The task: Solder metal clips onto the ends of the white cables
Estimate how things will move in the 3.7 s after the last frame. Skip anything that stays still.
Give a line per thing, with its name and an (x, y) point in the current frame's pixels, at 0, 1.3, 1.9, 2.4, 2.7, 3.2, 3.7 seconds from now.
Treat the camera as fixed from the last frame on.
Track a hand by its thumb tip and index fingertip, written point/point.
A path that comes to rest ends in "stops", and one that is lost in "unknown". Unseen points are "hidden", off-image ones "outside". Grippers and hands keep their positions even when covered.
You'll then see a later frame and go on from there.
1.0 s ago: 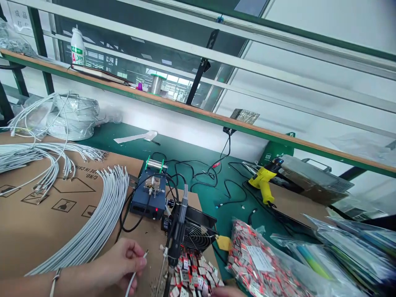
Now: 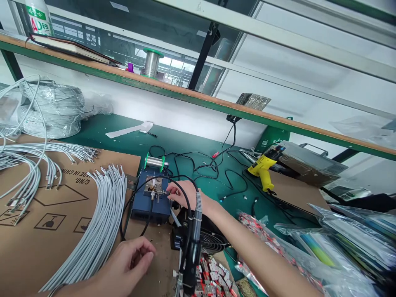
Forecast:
left hand: (153, 251)/(154, 262) (152, 244)/(156, 245) (153, 245)/(156, 245) (152, 245)/(156, 246) (152, 245)/(156, 246) (152, 246)/(155, 246) (149, 234)/(151, 232)

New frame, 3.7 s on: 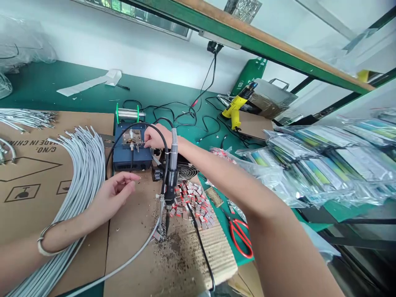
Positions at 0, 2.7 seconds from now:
black solder feed tube: (119, 137) (75, 124)
left hand: (134, 179)/(137, 178) (77, 189)/(80, 178)
right hand: (146, 146)/(147, 144) (164, 142)/(165, 145)

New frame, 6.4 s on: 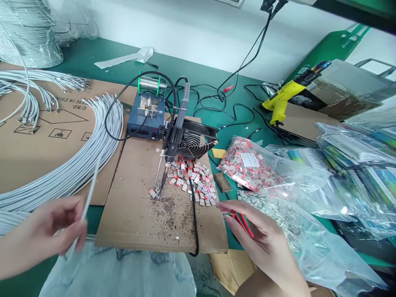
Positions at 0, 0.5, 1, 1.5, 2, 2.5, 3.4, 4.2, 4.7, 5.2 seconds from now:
white cable: hidden hidden outside (96, 296) (103, 261) (91, 251) (86, 260) (80, 261) (86, 268) (97, 258)
metal clip with red insert: (153, 193) (153, 193) (148, 192) (143, 203) (177, 215) (180, 216) (180, 216) (180, 216) (179, 216) (172, 206)
brown cleaning sponge: (222, 182) (222, 182) (222, 182) (222, 182) (222, 182) (225, 178) (177, 207) (204, 190) (219, 179) (219, 179)
right hand: (227, 216)/(219, 210) (170, 217)/(166, 216) (153, 200)/(151, 195) (145, 205)/(146, 205) (191, 211)/(189, 204) (223, 178)/(228, 179) (170, 204)/(169, 205) (201, 188)/(201, 185) (182, 217)/(183, 217) (171, 207)/(171, 207)

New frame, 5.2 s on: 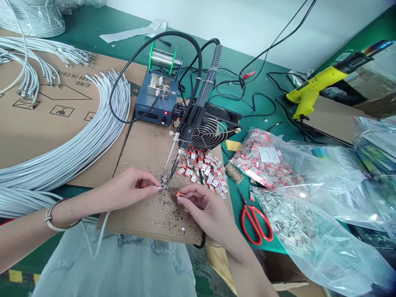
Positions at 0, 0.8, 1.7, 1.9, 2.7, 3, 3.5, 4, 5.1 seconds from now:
white cable: (100, 244) (114, 237) (117, 235) stops
metal clip with red insert: (180, 196) (172, 183) stops
left hand: (160, 189)/(160, 192) (163, 184)/(168, 185) stops
right hand: (179, 196)/(178, 197) (172, 184)/(171, 181) (174, 182)/(172, 178) stops

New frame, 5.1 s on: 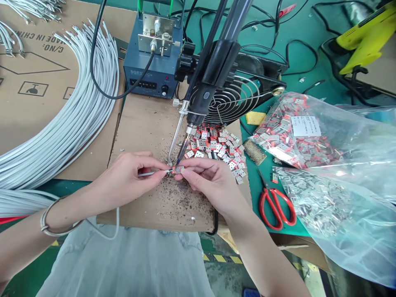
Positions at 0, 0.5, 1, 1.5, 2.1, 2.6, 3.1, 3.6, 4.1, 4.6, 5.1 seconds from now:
right hand: (179, 171)/(177, 166) (179, 172)/(176, 168) (179, 172)/(176, 168) (180, 173)/(178, 168) (178, 173)/(176, 168) (179, 174)/(178, 170) (171, 173)/(175, 172) (177, 174)/(176, 171) (178, 174)/(177, 171) (172, 175)/(174, 172) (176, 171)/(175, 167)

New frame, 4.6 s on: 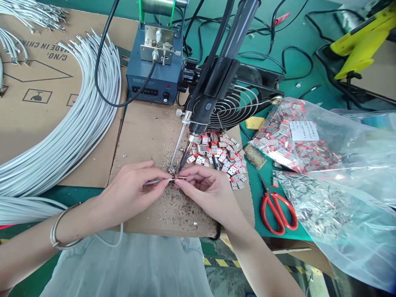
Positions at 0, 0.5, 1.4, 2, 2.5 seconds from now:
white cable: (119, 242) (120, 241) (121, 240) (120, 241) (79, 232)
metal clip with red insert: (180, 177) (180, 177) (183, 179) (180, 178) (196, 222)
left hand: (164, 180)/(172, 181) (165, 180)/(173, 180) (164, 180)/(174, 180) (163, 179)/(171, 181) (176, 227)/(171, 236)
right hand: (174, 180)/(176, 178) (178, 177)/(177, 173) (180, 181)/(179, 176) (178, 180)/(176, 175) (198, 220)/(193, 217)

